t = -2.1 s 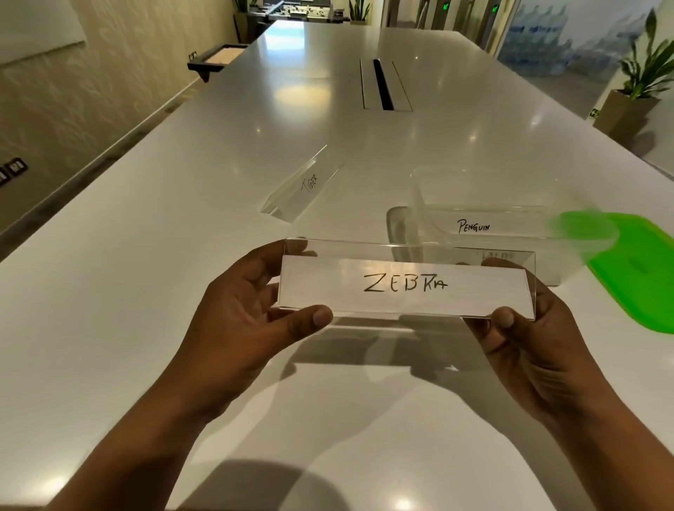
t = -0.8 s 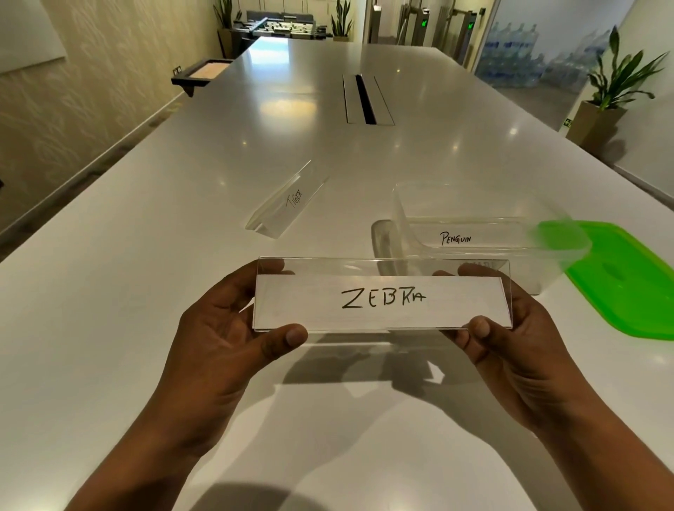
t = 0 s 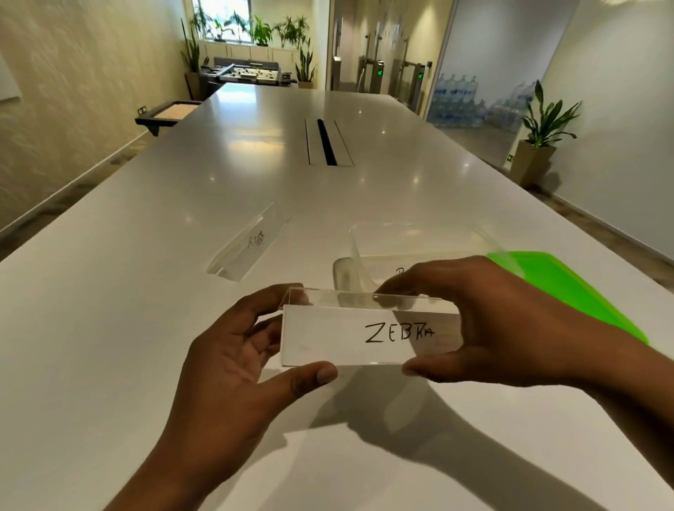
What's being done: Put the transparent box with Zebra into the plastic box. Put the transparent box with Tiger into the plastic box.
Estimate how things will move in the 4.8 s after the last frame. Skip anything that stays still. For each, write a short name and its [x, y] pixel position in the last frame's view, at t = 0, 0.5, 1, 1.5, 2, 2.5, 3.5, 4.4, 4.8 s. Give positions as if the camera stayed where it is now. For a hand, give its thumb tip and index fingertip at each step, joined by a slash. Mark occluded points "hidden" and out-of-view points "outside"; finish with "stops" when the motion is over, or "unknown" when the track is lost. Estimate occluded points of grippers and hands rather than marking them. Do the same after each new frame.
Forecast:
clear acrylic holder labeled Zebra: [392, 331] [437, 240] [432, 256] [429, 284] [429, 301] [418, 300] stops
left hand: [337, 390]/[303, 293] [285, 369]/[249, 310] [279, 369]/[249, 329] [279, 369]/[251, 330] [279, 370]/[251, 331] [279, 369]/[251, 329] [265, 298]/[250, 282] [223, 250]/[224, 246] [208, 250]/[206, 245]
right hand: [404, 372]/[376, 287] [445, 270]/[427, 214] [439, 280]/[425, 242] [430, 290]/[420, 271] [428, 295]/[415, 276] [398, 284]/[399, 278] [332, 402]/[330, 356] [335, 402]/[336, 362] [333, 402]/[330, 361]

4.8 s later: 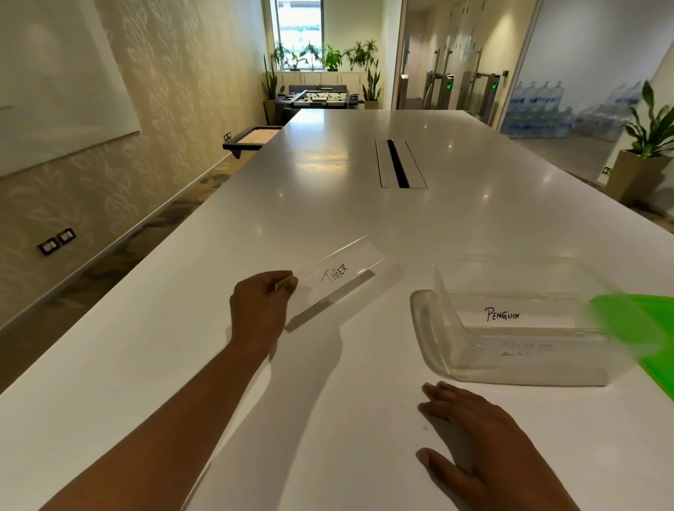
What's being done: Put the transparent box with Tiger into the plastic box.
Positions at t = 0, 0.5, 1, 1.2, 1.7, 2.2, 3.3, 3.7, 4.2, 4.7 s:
clear acrylic holder labeled Tiger: [332, 276] [336, 344] [362, 402] [386, 405] [426, 415] [434, 420] [483, 433] [524, 344] [540, 278] [525, 289]
left hand: [292, 279]/[290, 274] [268, 370]/[274, 357] [269, 410]/[279, 384] [293, 405]/[286, 357] [351, 474]/[326, 362] [361, 482]/[333, 368] [454, 500]/[407, 379] [384, 394]/[360, 327] [382, 422]/[349, 357] [383, 422]/[349, 358]
right hand: [419, 462]/[414, 411] [413, 387]/[409, 354] [449, 397]/[454, 407] [493, 423]/[488, 430] [542, 461]/[516, 430] [565, 480]/[539, 459] [510, 500]/[471, 373] [547, 407]/[519, 313] [551, 315]/[541, 258] [536, 317]/[526, 272]

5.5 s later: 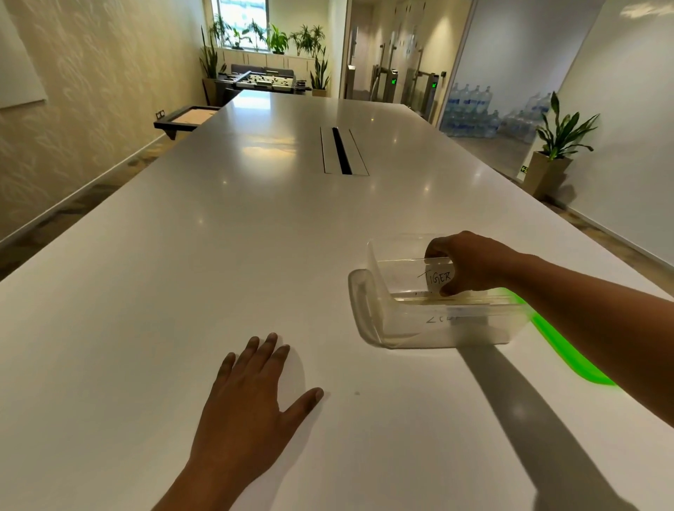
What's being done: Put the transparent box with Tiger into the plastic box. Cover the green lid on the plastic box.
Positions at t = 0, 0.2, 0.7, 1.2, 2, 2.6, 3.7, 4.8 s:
green plastic lid: [569, 346] [569, 346] [569, 346] [569, 346] [569, 346] [569, 346] [591, 312] [529, 177]
left hand: [316, 386]/[285, 334] [316, 387]/[285, 334] [314, 388]/[284, 334] [316, 388]/[285, 338] [320, 387]/[285, 338] [324, 371]/[293, 332] [358, 338]/[338, 310] [408, 183]/[367, 124]
right hand: [442, 297]/[429, 262] [442, 297]/[427, 263] [420, 281]/[419, 247] [391, 397]/[395, 355] [404, 415]/[395, 361] [427, 401]/[427, 356] [588, 355]/[580, 340] outside

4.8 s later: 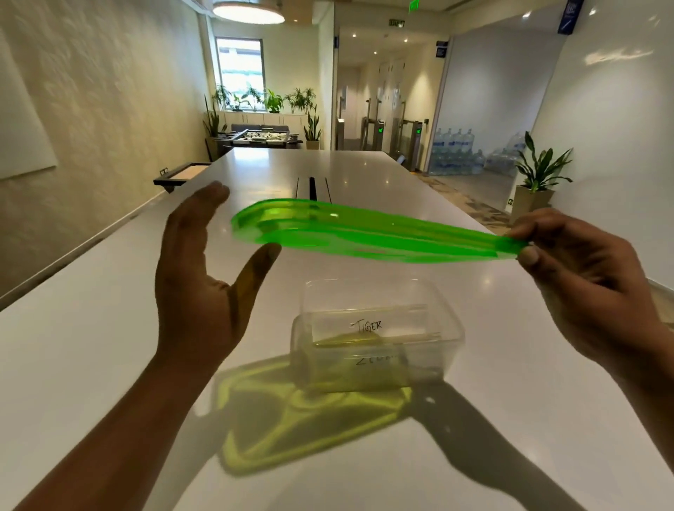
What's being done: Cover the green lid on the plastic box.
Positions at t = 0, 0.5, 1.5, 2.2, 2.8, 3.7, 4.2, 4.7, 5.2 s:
green plastic lid: [377, 232] [388, 273] [377, 305] [376, 309] stops
left hand: [268, 243]/[230, 197] [294, 277]/[301, 277] [317, 301]/[306, 322] [311, 319]/[314, 323] [309, 314]/[308, 322] [305, 273]/[306, 298] [310, 303]/[305, 310] [307, 313]/[294, 303] [313, 286]/[302, 290]
right hand: [518, 250]/[517, 233] [476, 272]/[488, 248] [430, 296]/[436, 279] [437, 300]/[448, 323] [441, 303]/[443, 328] [419, 273]/[423, 291] [448, 302]/[463, 337] [451, 315]/[463, 340] [436, 282]/[450, 312]

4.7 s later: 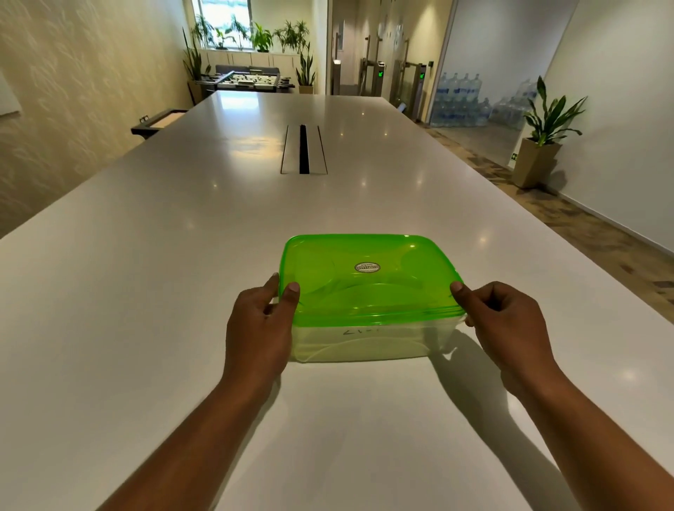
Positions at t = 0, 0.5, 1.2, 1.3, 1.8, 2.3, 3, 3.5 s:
left hand: [288, 279]/[275, 267] [296, 248]/[284, 252] [300, 252]/[287, 250] [299, 251]/[286, 251] [295, 246]/[290, 263] [295, 239]/[291, 254] [278, 259]/[282, 286] [289, 251]/[292, 268]
right hand: [454, 282]/[465, 309] [438, 243]/[452, 277] [425, 252]/[437, 264] [426, 253]/[436, 268] [428, 244]/[434, 265] [426, 230]/[428, 251] [453, 247]/[446, 277] [427, 229]/[429, 252]

